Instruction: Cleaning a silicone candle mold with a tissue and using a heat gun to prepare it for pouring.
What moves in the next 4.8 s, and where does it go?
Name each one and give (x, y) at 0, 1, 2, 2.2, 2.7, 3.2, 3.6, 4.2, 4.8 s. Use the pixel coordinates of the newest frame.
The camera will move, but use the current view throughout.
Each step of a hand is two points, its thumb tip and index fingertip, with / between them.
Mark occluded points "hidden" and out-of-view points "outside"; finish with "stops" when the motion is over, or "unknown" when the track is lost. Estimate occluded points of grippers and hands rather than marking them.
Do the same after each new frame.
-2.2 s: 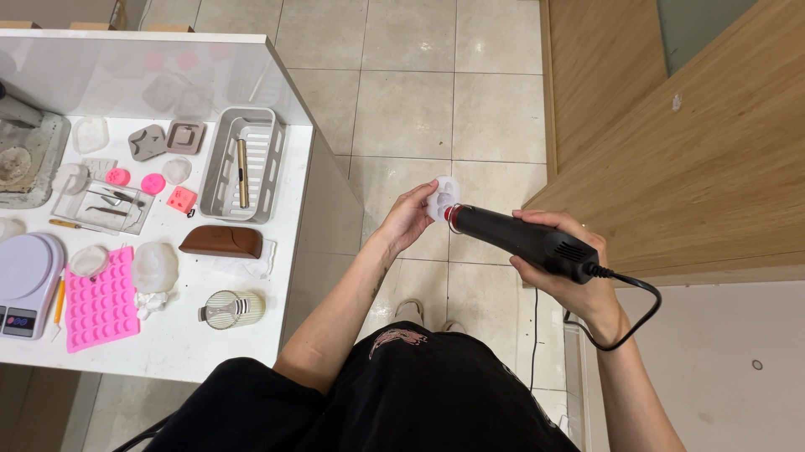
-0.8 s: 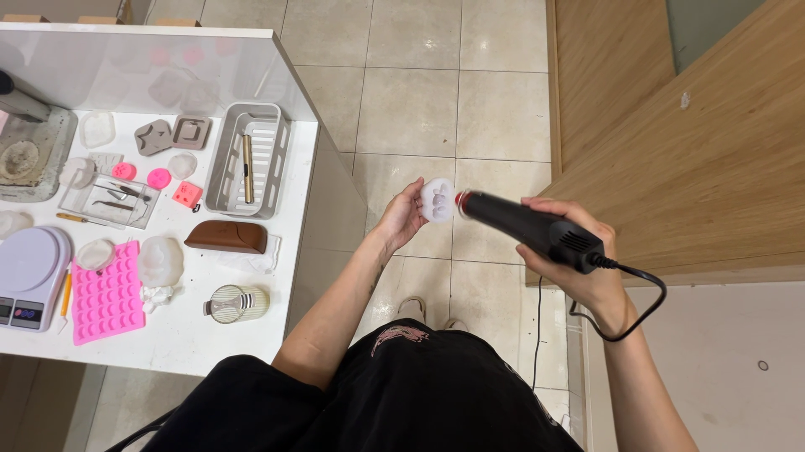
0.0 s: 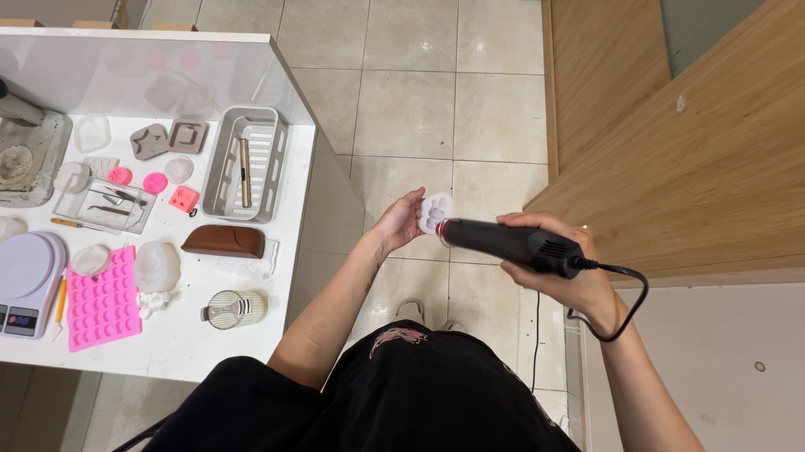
black heat gun with red nozzle: (512, 244) (514, 229) (515, 222) (514, 223) (516, 206) (481, 213) (467, 201) (420, 225) (428, 228)
translucent silicone bear mold: (435, 213) (433, 223) (430, 215) (424, 212) (475, 244) (471, 235) (470, 211) (438, 224) (441, 229)
left hand: (421, 185)/(437, 200) (426, 190)/(437, 210) (418, 188)/(432, 204) (413, 184)/(427, 201) (480, 207)/(489, 214) (463, 179)/(497, 189) (469, 196)/(480, 182) (414, 212)/(429, 215) (423, 217)/(432, 219)
right hand: (500, 263)/(505, 219) (499, 252)/(506, 212) (501, 247)/(510, 207) (499, 244)/(513, 206) (507, 222)/(523, 192) (502, 253)/(500, 206) (509, 237)/(491, 251) (569, 242)/(561, 239) (557, 244)/(554, 245)

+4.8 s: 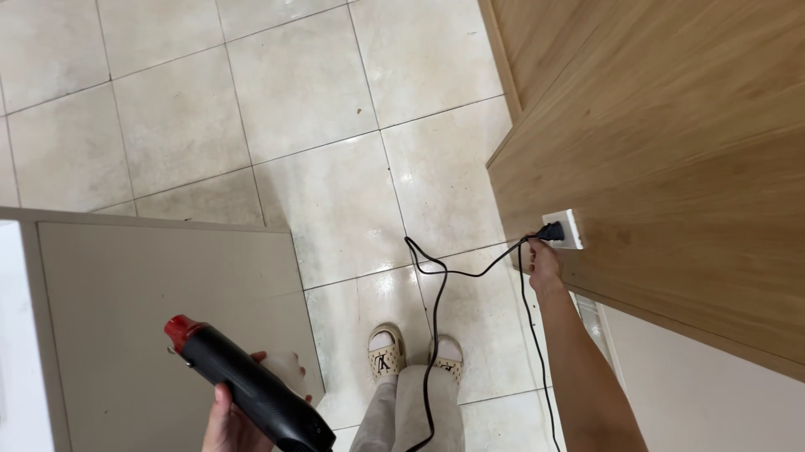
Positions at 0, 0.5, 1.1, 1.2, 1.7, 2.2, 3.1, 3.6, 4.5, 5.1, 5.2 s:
black heat gun with red nozzle: (249, 388) (258, 432) (271, 440) (274, 435) outside outside hidden outside outside hidden hidden
translucent silicone bear mold: (284, 372) (293, 413) (303, 418) (306, 413) (279, 445) outside hidden hidden outside outside outside
left hand: (223, 383)/(265, 352) (227, 430)/(271, 388) (242, 443)/(281, 399) (246, 441)/(285, 398) outside/(259, 423) unknown
right hand: (533, 237)/(529, 240) (528, 248)/(527, 256) (528, 241)/(525, 247) (527, 243)/(526, 248) (489, 296)/(484, 303) outside unknown

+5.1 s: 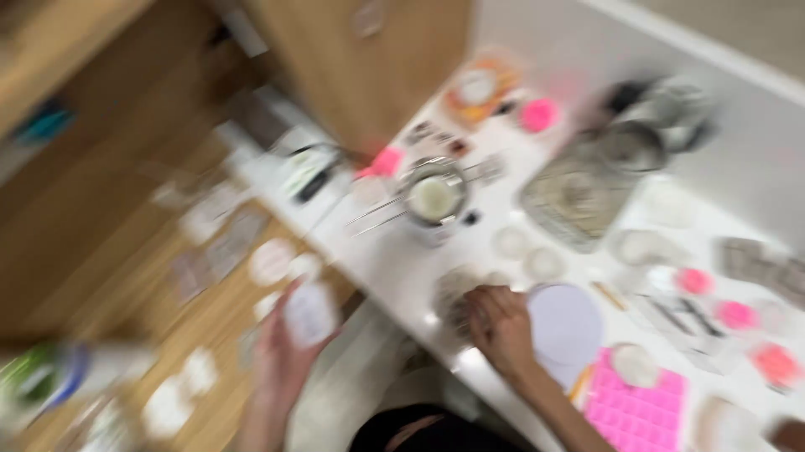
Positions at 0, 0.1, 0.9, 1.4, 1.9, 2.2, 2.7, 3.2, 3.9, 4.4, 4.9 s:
translucent silicone bear mold: (308, 314) (316, 304) (251, 299) (294, 280) (594, 355) (699, 379) (703, 322) (754, 367) (765, 367) (755, 350) (720, 347)
white tissue: (356, 227) (356, 227) (356, 227) (424, 295) (633, 346) (720, 343) outside (798, 350) outside (767, 343) (705, 331)
left hand: (288, 305)/(309, 277) (279, 296)/(306, 275) (218, 298)/(243, 265) (292, 335)/(285, 244) (566, 397)/(639, 312) (663, 424)/(779, 351) (691, 273)/(724, 254) (788, 350)/(800, 306) (767, 336)/(779, 299) (765, 326)/(777, 284) (724, 326)/(738, 295)
right hand: (484, 312)/(478, 295) (504, 305)/(498, 289) (364, 242)/(355, 222) (416, 297)/(416, 295) (608, 371)/(618, 356) (693, 380)/(691, 385) outside outside outside (801, 370)/(784, 372) (742, 349)/(734, 371)

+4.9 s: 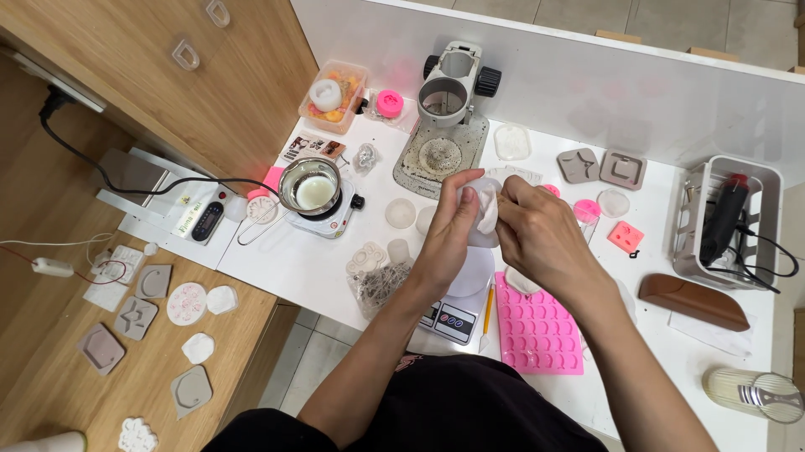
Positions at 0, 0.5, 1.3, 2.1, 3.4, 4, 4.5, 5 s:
translucent silicone bear mold: (483, 211) (461, 205) (456, 206) (456, 196) (454, 195) (463, 204) (447, 195) (452, 199)
white tissue: (488, 211) (579, 208) (466, 216) (454, 225) (470, 248) (488, 244) (586, 229) (503, 273)
left hand: (470, 191)/(484, 172) (431, 177)/(458, 152) (434, 183)/(460, 156) (426, 174)/(457, 143) (429, 175)/(458, 142) (439, 179)/(465, 154) (416, 172)/(443, 147) (426, 173)/(460, 146)
right hand: (502, 209)/(505, 229) (569, 226)/(565, 230) (478, 225)/(484, 242) (475, 238)/(465, 242) (499, 247)/(463, 216) (501, 228)/(480, 221) (565, 213)/(560, 226) (509, 236)/(517, 224)

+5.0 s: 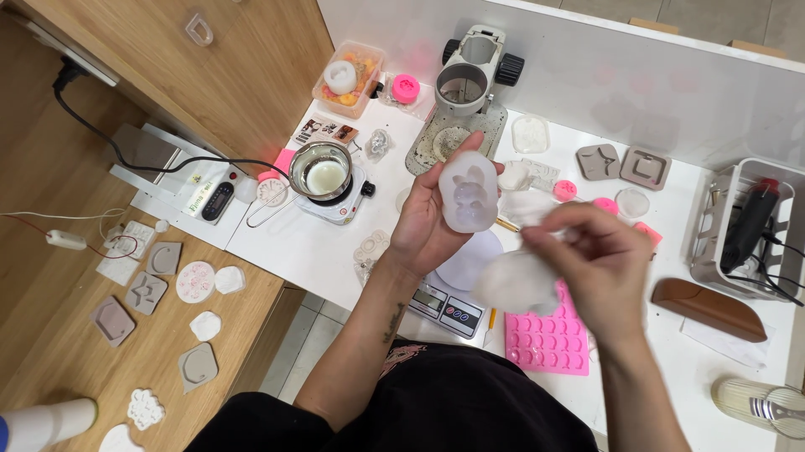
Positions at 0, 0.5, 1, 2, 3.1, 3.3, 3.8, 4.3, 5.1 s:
translucent silicone bear mold: (468, 192) (475, 211) (476, 214) (518, 177) (509, 193) (499, 201) (400, 204) (294, 215) (313, 210)
white tissue: (518, 274) (476, 254) (486, 243) hidden (538, 263) (538, 264) (536, 267) (394, 203) (396, 211)
left hand: (442, 164)/(479, 137) (447, 182)/(481, 155) (453, 185)/(481, 158) (483, 149)/(529, 104) (476, 163)/(520, 123) (463, 171)/(502, 132) (356, 181)/(408, 166) (246, 203)/(280, 167) (265, 195)/(304, 166)
right hand: (527, 235)/(536, 223) (484, 252)/(473, 241) (503, 246)/(469, 235) (519, 250)/(516, 203) (521, 247)/(516, 197) (514, 255)/(500, 207) (546, 182)/(520, 210) (374, 223)/(372, 165) (338, 201)/(340, 208)

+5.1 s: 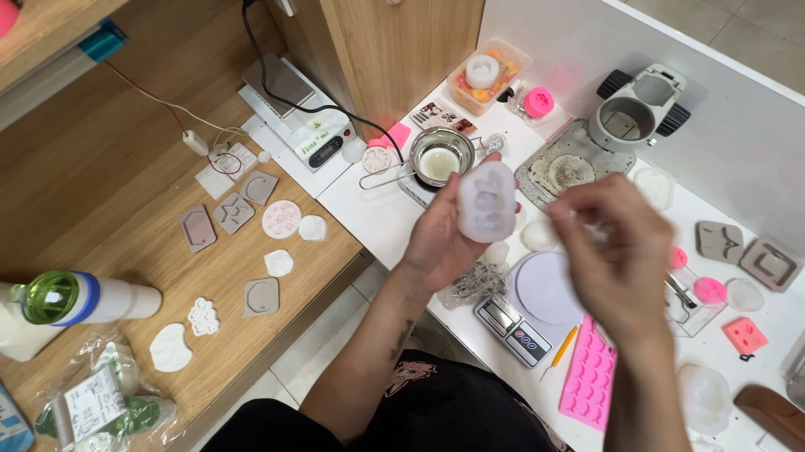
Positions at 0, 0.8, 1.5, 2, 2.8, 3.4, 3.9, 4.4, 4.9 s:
translucent silicone bear mold: (487, 202) (497, 295) (359, 237) (363, 215) stops
white tissue: (596, 235) (469, 241) (424, 243) (413, 241) stops
thin candle wick: hidden hidden hidden (459, 243) (676, 347) (651, 321) (540, 246) (452, 225) (392, 234)
left hand: (453, 174)/(495, 157) (490, 260)/(508, 254) (353, 226)/(349, 228) (355, 224)/(350, 223) (359, 263)/(354, 269) (357, 262)/(357, 257) (316, 288)/(317, 282) (234, 352)/(234, 350) (191, 401)/(193, 400)
right hand: (555, 207)/(556, 215) (513, 278)/(506, 266) (411, 246)/(427, 234) (457, 250)/(458, 241) (677, 350)/(674, 353) (653, 327)/(649, 326) (542, 253)/(541, 251) (456, 226)/(455, 226) (398, 234)/(398, 234)

